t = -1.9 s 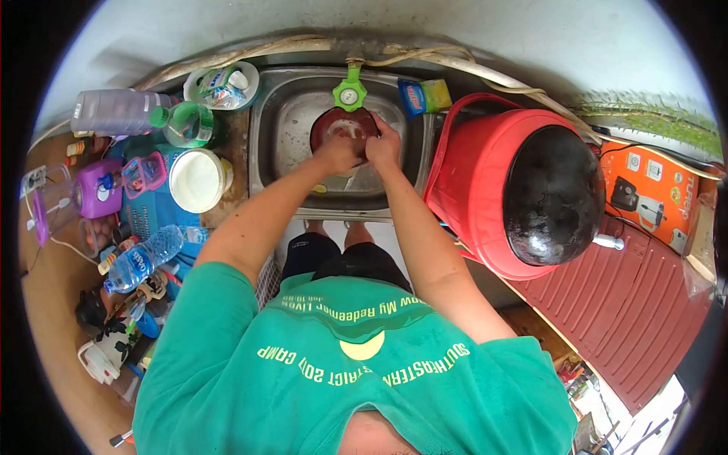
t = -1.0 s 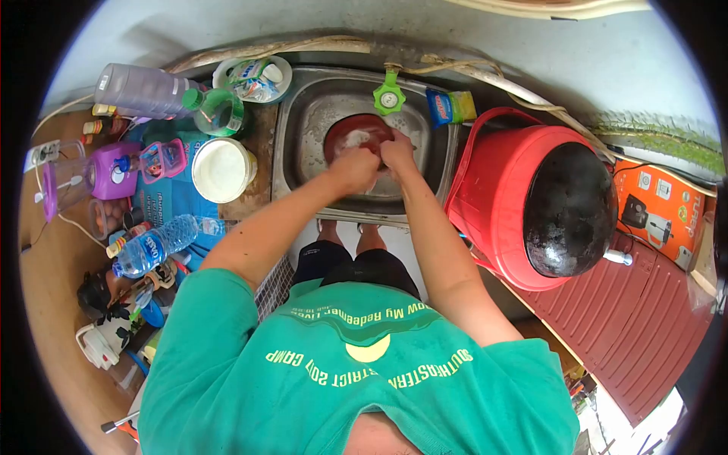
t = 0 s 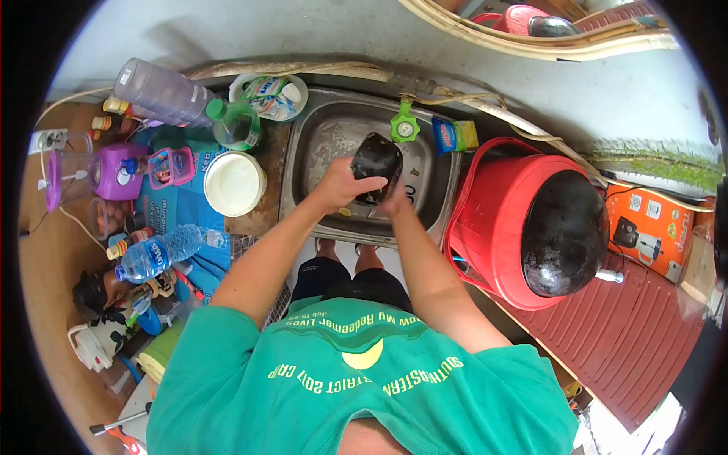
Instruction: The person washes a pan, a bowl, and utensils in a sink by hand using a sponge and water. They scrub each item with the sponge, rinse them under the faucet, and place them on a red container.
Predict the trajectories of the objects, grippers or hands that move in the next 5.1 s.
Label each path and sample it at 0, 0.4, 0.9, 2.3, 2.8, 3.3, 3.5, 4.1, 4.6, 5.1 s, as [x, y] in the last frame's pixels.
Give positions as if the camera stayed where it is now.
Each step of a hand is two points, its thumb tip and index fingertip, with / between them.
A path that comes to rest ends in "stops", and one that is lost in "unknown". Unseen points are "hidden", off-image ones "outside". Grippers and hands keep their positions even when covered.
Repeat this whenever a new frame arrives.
black bowl with red interior: [377, 166] [360, 164] [397, 169] [418, 187] [400, 198] stops
worn yellow sponge: hidden hidden hidden hidden [356, 201] [277, 180] [243, 172] [349, 138] [359, 147] [342, 138]
metal spoon and fork: hidden hidden hidden [383, 182] [369, 176] [330, 174] [331, 176] [362, 181] [376, 179] [355, 176]
left hand: [383, 178]/[383, 170] [319, 135]/[321, 144] [407, 192]/[405, 190] [372, 201]/[368, 200] [364, 204]/[358, 195] [245, 179]/[244, 167] [240, 179]/[238, 166] [352, 133]/[359, 114] [367, 138]/[364, 128] [346, 139]/[348, 133]
right hand: [389, 156]/[368, 153] [397, 147]/[376, 144] [415, 161]/[401, 165] [406, 201]/[415, 200] [358, 177]/[352, 185] [326, 166]/[322, 178] [330, 167]/[322, 180] [354, 165]/[348, 180] [364, 172]/[357, 187] [346, 162]/[340, 179]

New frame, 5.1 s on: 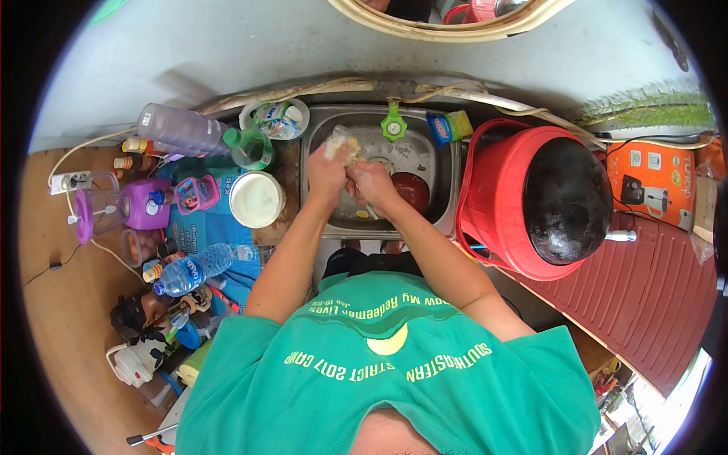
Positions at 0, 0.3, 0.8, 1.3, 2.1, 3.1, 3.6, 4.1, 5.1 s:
worn yellow sponge: [342, 146] [335, 137] [341, 129] [355, 120] [357, 119] [347, 147] [382, 170] [291, 189] [318, 161]
metal spoon and fork: [355, 174] [351, 154] [364, 142] [366, 154] [361, 141] [348, 163] [373, 193] [403, 204] [386, 205]
small beige plastic scraper: [379, 171] [379, 171] [379, 171] [379, 171] [379, 171] [379, 171] [379, 171] [379, 171] [355, 171]
left hand: [345, 145]/[346, 140] [338, 133]/[325, 112] [343, 125]/[331, 109] [355, 106]/[346, 103] [361, 100]/[355, 104] [354, 133]/[357, 135] [388, 168]/[385, 166] [298, 191]/[290, 178] [319, 166]/[312, 148]
right hand: [348, 165]/[346, 181] [353, 157]/[347, 167] [366, 151]/[361, 161] [368, 160]/[369, 170] [361, 146]/[359, 163] [353, 176]/[351, 189] [385, 146]/[374, 151] [398, 189]/[394, 190] [364, 162]/[368, 158]

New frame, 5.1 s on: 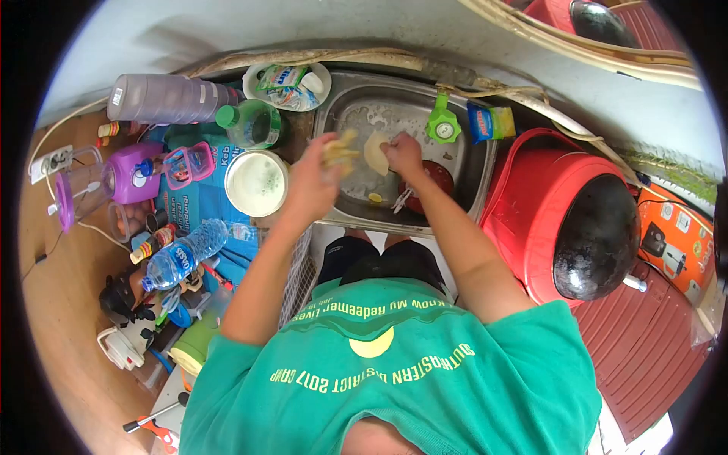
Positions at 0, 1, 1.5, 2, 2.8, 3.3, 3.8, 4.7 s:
worn yellow sponge: [339, 151] [363, 140] [374, 135] [330, 145] [257, 169] [262, 179] stops
small beige plastic scraper: [377, 154] [419, 147] [399, 150] [400, 152] [422, 163] hidden hidden hidden
left hand: [340, 160]/[334, 134] [407, 164]/[407, 152] [402, 138]/[393, 140] [399, 145]/[394, 140] [275, 171]/[260, 172] [466, 130]/[441, 114] [429, 112]/[436, 122] [421, 150]/[420, 143]
right hand: [388, 145]/[393, 141] [428, 124]/[405, 121] [412, 128]/[400, 128] [401, 129]/[382, 119] [440, 139]/[430, 142] [422, 123]/[421, 127] [402, 107]/[401, 110] [427, 113]/[413, 105]

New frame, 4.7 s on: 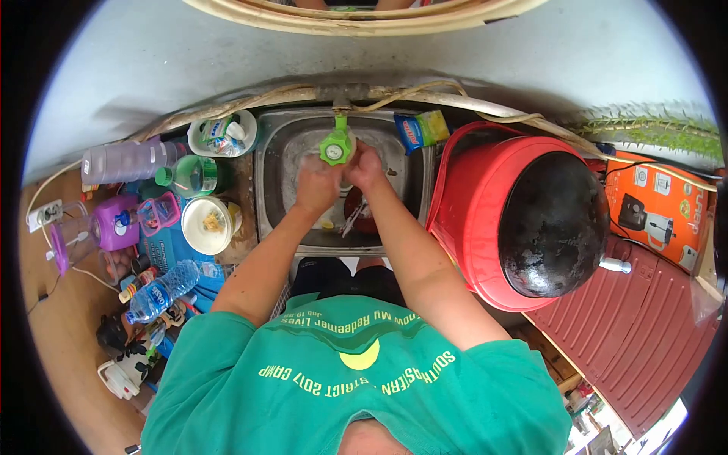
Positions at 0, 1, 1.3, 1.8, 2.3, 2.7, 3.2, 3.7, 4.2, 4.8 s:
metal spoon and fork: [354, 216] [354, 216] [354, 216] [354, 216] [354, 216] [354, 216] [356, 208] [358, 200] [354, 191] [367, 200]
small beige plastic scraper: hidden hidden hidden hidden [357, 176] [321, 167] [347, 166] [381, 187] [361, 186] [368, 182]
left hand: [343, 173]/[342, 166] [363, 156]/[362, 152] [355, 156]/[353, 154] [360, 160]/[358, 155] [349, 184]/[351, 178] [306, 153]/[313, 158] [368, 196]/[368, 185] [365, 171]/[367, 165] [360, 155]/[356, 151] [361, 158]/[360, 158]
right hand: [352, 135]/[336, 130] [312, 207]/[295, 199] [319, 187]/[313, 187] [294, 203]/[283, 191] [365, 171]/[358, 167] [315, 162]/[318, 153] [350, 173]/[351, 162] [368, 187]/[384, 186] [354, 182]/[350, 182] [360, 180]/[359, 176]

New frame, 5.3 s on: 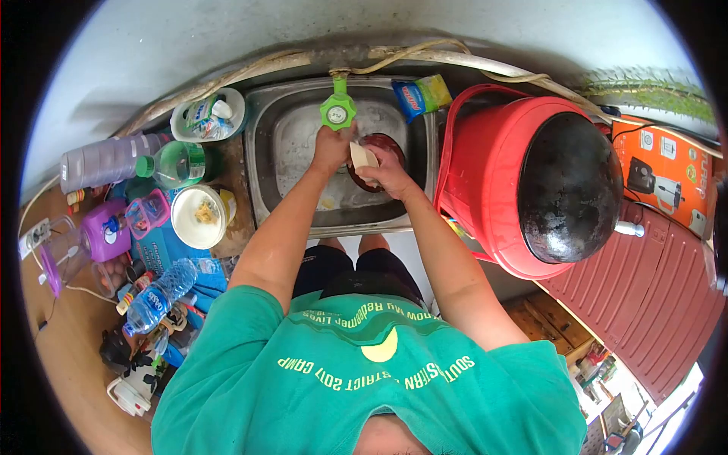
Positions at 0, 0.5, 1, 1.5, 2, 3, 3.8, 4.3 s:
black bowl with red interior: [378, 160] [378, 160] [350, 139] [352, 138] [340, 148] [349, 123] [305, 168] [343, 168]
metal spoon and fork: [354, 155] [379, 143] [402, 132] [424, 168] [418, 183] [424, 199] [321, 142] hidden
small beige plastic scraper: [363, 158] [326, 129] [397, 145] [401, 178] [400, 189] [406, 202] hidden hidden
left hand: [357, 123]/[353, 123] [312, 144]/[309, 133] [361, 171]/[359, 165] [326, 131]/[342, 124] [350, 125]/[346, 123] [373, 146]/[364, 135] [259, 177]/[274, 166] [293, 155]/[306, 153]
right hand: [358, 167]/[354, 152] [319, 144]/[328, 119] [384, 154]/[402, 140] [388, 186]/[403, 173] [388, 197]/[402, 184] [391, 213]/[404, 194] [333, 140]/[338, 132] [350, 141]/[336, 144]

